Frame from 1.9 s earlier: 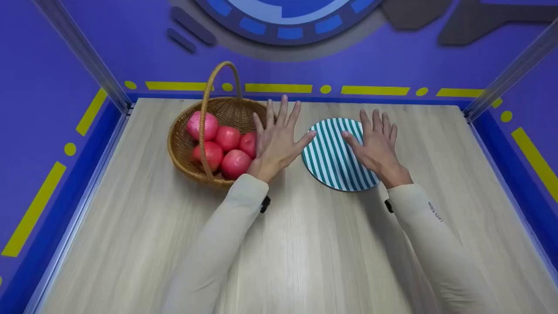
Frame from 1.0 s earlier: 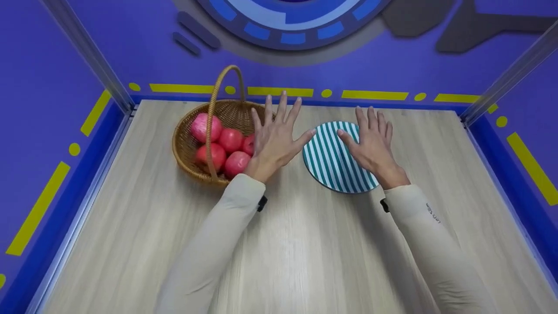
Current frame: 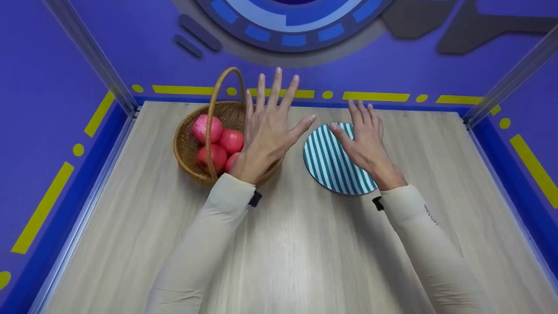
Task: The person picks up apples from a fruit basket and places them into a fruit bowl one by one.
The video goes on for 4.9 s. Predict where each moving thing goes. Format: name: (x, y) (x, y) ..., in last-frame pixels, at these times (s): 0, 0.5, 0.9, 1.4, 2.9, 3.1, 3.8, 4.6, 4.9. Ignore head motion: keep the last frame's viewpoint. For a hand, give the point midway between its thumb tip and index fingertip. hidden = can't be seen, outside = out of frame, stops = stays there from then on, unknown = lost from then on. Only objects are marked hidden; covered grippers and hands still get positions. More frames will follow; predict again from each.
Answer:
wicker basket with handle: (229, 145) (229, 145) (229, 145) (229, 145) (229, 145) (230, 144) (236, 144) (253, 142) (257, 141)
red apple: (255, 148) (255, 148) (255, 148) (255, 148) (255, 148) (255, 148) (263, 145) (277, 145) (278, 145)
red apple: (233, 162) (233, 162) (233, 162) (233, 162) (233, 162) (233, 162) (247, 164) (261, 163) (264, 163)
left hand: (309, 100) (292, 85) (259, 79) (209, 82) (182, 146) (184, 149) (191, 152) (209, 150) (213, 148)
right hand: (343, 117) (334, 116) (326, 118) (319, 125) (287, 144) (285, 145) (290, 144) (306, 143) (310, 142)

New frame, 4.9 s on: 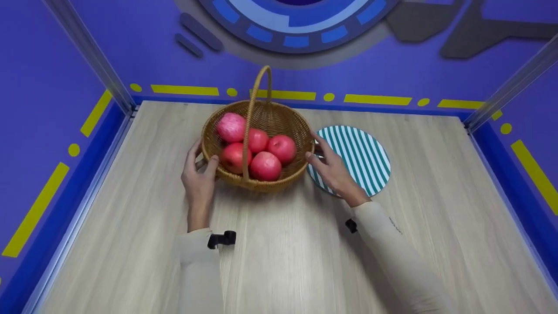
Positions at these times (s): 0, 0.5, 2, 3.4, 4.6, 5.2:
red apple: (281, 149) (280, 149) (280, 148) (279, 147) (282, 142) (284, 137)
right hand: (311, 146) (311, 145) (292, 137) (282, 148) (283, 146) (288, 140)

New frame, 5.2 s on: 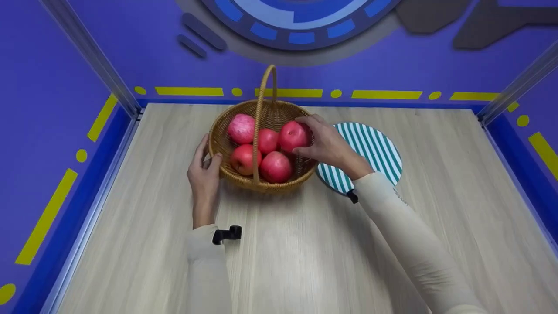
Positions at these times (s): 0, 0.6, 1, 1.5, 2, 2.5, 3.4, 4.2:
red apple: (294, 137) (304, 130) (313, 124) (327, 115) (343, 112) (349, 114) (355, 123) (358, 129)
right hand: (297, 139) (307, 133) (317, 127) (333, 118) (347, 115) (353, 116) (362, 125) (365, 131)

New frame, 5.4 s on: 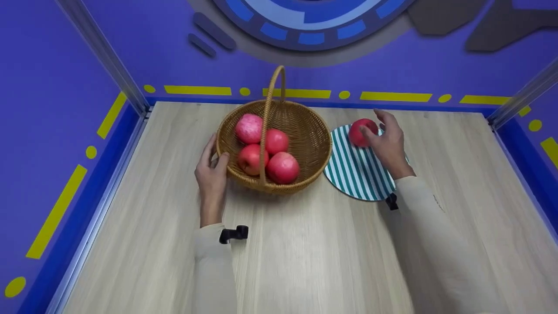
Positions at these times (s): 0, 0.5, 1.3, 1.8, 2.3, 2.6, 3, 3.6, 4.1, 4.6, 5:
red apple: (282, 167) (282, 167) (282, 167) (282, 167) (282, 167) (282, 169) (282, 169) (284, 168) (285, 167) (284, 163) (286, 157)
right hand: (370, 123) (341, 123) (303, 146) (289, 160) (283, 166) (282, 169) (283, 169) (286, 170) (286, 169) (285, 164) (288, 159)

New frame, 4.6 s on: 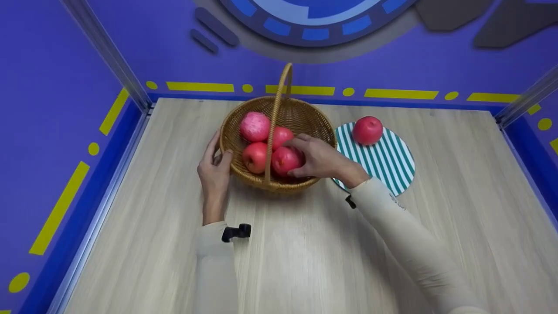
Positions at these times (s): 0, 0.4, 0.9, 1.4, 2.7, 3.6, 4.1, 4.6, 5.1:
red apple: (287, 161) (290, 155) (298, 146) (309, 143) (347, 136) (362, 132) (363, 134) (360, 139) (357, 143)
right hand: (288, 163) (292, 157) (302, 148) (313, 145) (353, 139) (366, 134) (367, 137) (364, 142) (359, 145)

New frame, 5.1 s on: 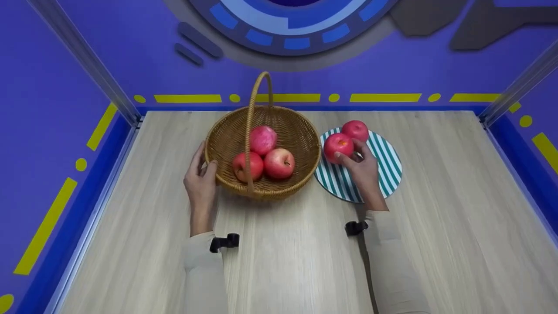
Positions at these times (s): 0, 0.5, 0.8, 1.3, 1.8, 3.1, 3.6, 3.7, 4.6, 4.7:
right hand: (346, 149) (344, 152) (342, 152) (342, 153) (353, 144) (314, 142) (298, 155) (295, 157) (280, 159) (279, 159)

